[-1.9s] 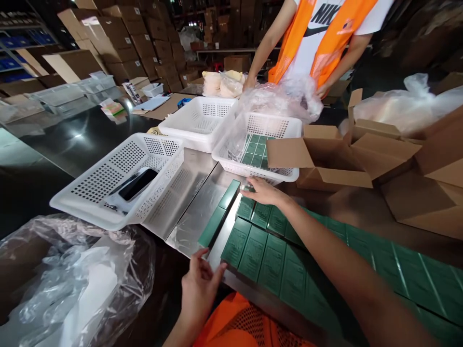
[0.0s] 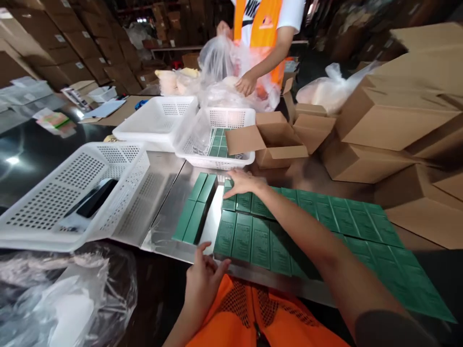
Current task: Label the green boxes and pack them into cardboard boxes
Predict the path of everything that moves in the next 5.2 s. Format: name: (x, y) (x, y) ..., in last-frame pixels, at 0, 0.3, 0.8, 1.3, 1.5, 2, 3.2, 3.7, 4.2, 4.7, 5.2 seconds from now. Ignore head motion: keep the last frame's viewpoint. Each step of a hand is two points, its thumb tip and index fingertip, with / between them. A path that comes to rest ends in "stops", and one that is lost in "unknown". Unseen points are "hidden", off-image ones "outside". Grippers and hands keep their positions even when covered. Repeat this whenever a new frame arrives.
pair of green boxes: (200, 204) (200, 204) (200, 204) (200, 204) (200, 204) (200, 204) (200, 204) (200, 204) (199, 204) (201, 216) (201, 216)
pair of green boxes: (229, 213) (225, 214) (208, 208) (208, 207) (208, 207) (208, 207) (208, 207) (208, 207) (208, 206) (217, 219) (217, 219)
pair of green boxes: (244, 215) (244, 215) (244, 215) (244, 216) (240, 218) (218, 208) (218, 207) (218, 207) (218, 208) (226, 218) (226, 218)
pair of green boxes: (261, 219) (261, 219) (261, 219) (261, 219) (261, 219) (261, 219) (231, 209) (229, 208) (228, 209) (233, 217) (233, 217)
left hand: (223, 257)/(210, 248) (226, 253)/(214, 237) (206, 244)/(200, 236) (241, 267)/(229, 243) (239, 260)/(229, 240) (214, 253)/(216, 237) (219, 256)/(229, 244) (162, 213)/(165, 195) (174, 188)/(192, 184) (258, 192)/(260, 178) (274, 197)/(268, 194)
right hand: (222, 201)/(222, 177) (227, 202)/(226, 184) (217, 206)/(216, 178) (238, 204)/(238, 184) (237, 203)/(236, 184) (226, 204)/(223, 176) (238, 201)/(235, 178) (236, 192)/(241, 183) (228, 196)/(234, 186) (279, 269)/(263, 245) (277, 266)/(269, 247)

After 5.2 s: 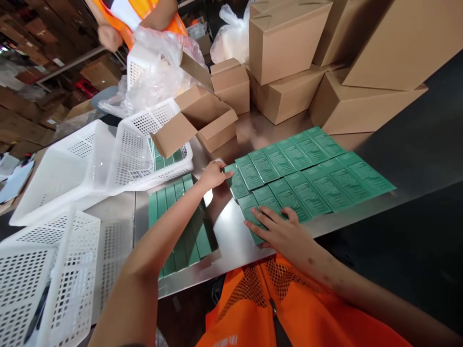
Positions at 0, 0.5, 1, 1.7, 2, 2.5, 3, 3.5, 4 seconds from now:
pair of green boxes: (244, 196) (225, 205) (205, 208) (206, 209) (209, 213) stops
pair of green boxes: (259, 187) (259, 187) (259, 187) (259, 187) (257, 190) (249, 194) (219, 202) (216, 203) (215, 203)
left hand: (233, 172)/(227, 172) (213, 174)/(208, 169) (206, 175)/(199, 173) (205, 177)/(198, 176) (235, 163)/(231, 157) (233, 163)/(226, 161) (214, 170)/(212, 170) (212, 171)/(206, 173) (214, 170)/(207, 171)
right hand: (262, 234)/(247, 223) (251, 244)/(244, 247) (217, 252)/(217, 248) (245, 247)/(229, 229) (273, 232)/(262, 230) (258, 239)/(247, 236) (233, 248)/(223, 246) (229, 249)/(221, 229) (237, 250)/(223, 228)

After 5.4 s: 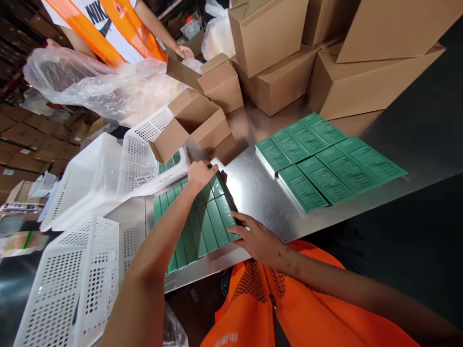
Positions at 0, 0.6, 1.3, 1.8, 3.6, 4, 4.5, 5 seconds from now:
pair of green boxes: (286, 168) (289, 168) (230, 193) (231, 186) (231, 186) (231, 186) hidden hidden
pair of green boxes: (323, 151) (323, 151) (323, 151) (323, 151) (323, 151) (327, 154) (278, 182) (254, 183)
left hand: (214, 166)/(212, 172) (264, 145)/(263, 145) (226, 164)/(221, 167) (249, 154)/(246, 143) (245, 151)/(237, 147) (299, 125)/(294, 123) (265, 151)/(260, 149) (242, 156)/(237, 151)
right hand: (235, 239)/(229, 230) (311, 205)/(293, 200) (247, 238)/(241, 222) (318, 211)/(288, 200) (322, 202)/(323, 175) (349, 182)/(342, 172) (305, 207)/(297, 198) (271, 208)/(265, 200)

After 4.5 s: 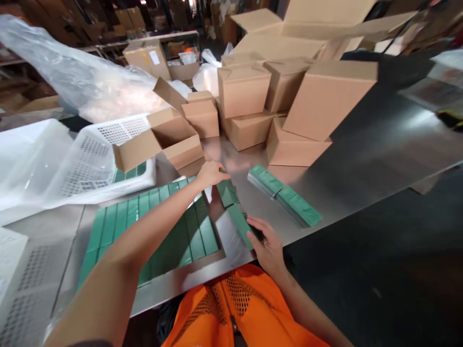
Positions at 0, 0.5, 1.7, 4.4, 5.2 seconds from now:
pair of green boxes: (93, 249) (93, 249) (93, 249) (153, 222) (153, 226)
pair of green boxes: (106, 243) (106, 243) (106, 243) (165, 222) (160, 225)
pair of green boxes: (120, 231) (120, 231) (120, 231) (179, 217) (178, 218)
pair of green boxes: (132, 222) (132, 222) (132, 222) (191, 212) (190, 214)
pair of green boxes: (144, 212) (144, 212) (144, 212) (202, 208) (200, 209)
pair of green boxes: (157, 217) (157, 217) (157, 217) (213, 203) (212, 205)
pair of green boxes: hidden hidden hidden (232, 202) (216, 209)
pair of green boxes: (202, 217) (202, 217) hidden (254, 194) (243, 199)
pair of green boxes: (233, 206) (213, 205) (217, 212) (263, 189) (259, 190)
pair of green boxes: (281, 192) (281, 192) (274, 195) (272, 188) (267, 189)
left hand: (228, 177)/(225, 175) (208, 178)/(205, 172) (261, 170)/(260, 163) unknown
right hand: (249, 231)/(244, 222) (222, 230)/(219, 221) (285, 221)/(287, 205) (268, 180)/(263, 173) (268, 180)/(263, 174)

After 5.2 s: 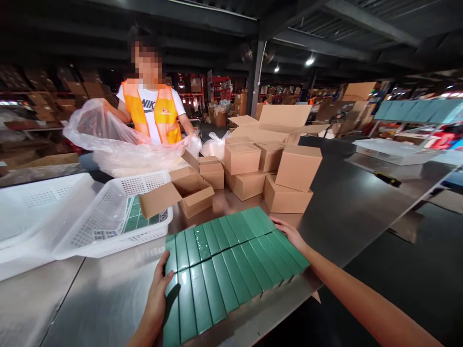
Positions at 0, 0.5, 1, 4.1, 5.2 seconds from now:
pair of green boxes: (217, 256) (216, 257) (217, 255) (203, 258) (203, 258)
pair of green boxes: (227, 252) (226, 251) (227, 248) (222, 241) (222, 241)
pair of green boxes: (262, 236) (260, 237) (259, 236) (251, 234) (251, 234)
pair of green boxes: (269, 233) (267, 235) (267, 233) (253, 230) (253, 230)
pair of green boxes: (276, 230) (274, 234) (274, 231) (258, 227) (258, 227)
black smartphone: hidden hidden hidden (118, 244) (163, 244)
left hand: (169, 265)/(167, 252) (169, 266)/(168, 250) (171, 265)/(169, 251) (91, 231)/(130, 235) (135, 251)/(156, 246)
right hand: (273, 224)/(267, 220) (274, 224)/(268, 220) (275, 221)/(270, 219) (190, 204)/(186, 206) (162, 252)/(169, 235)

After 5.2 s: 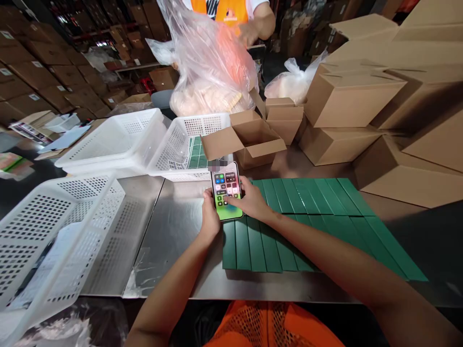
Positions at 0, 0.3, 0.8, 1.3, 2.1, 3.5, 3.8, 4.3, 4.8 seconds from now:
left hand: (203, 190)/(219, 190) (219, 191)/(218, 193) (220, 192)/(220, 192) (229, 207)/(232, 188) (230, 206)/(231, 188) (224, 196)/(227, 192) (224, 197)/(227, 192) (225, 200)/(228, 194) (225, 206)/(228, 192)
right hand: (225, 198)/(230, 184) (235, 195)/(230, 184) (234, 204)/(231, 187) (233, 207)/(237, 181) (238, 201)/(236, 184) (243, 197)/(234, 186) (239, 193)/(234, 185) (241, 201)/(235, 185) (238, 205)/(235, 185)

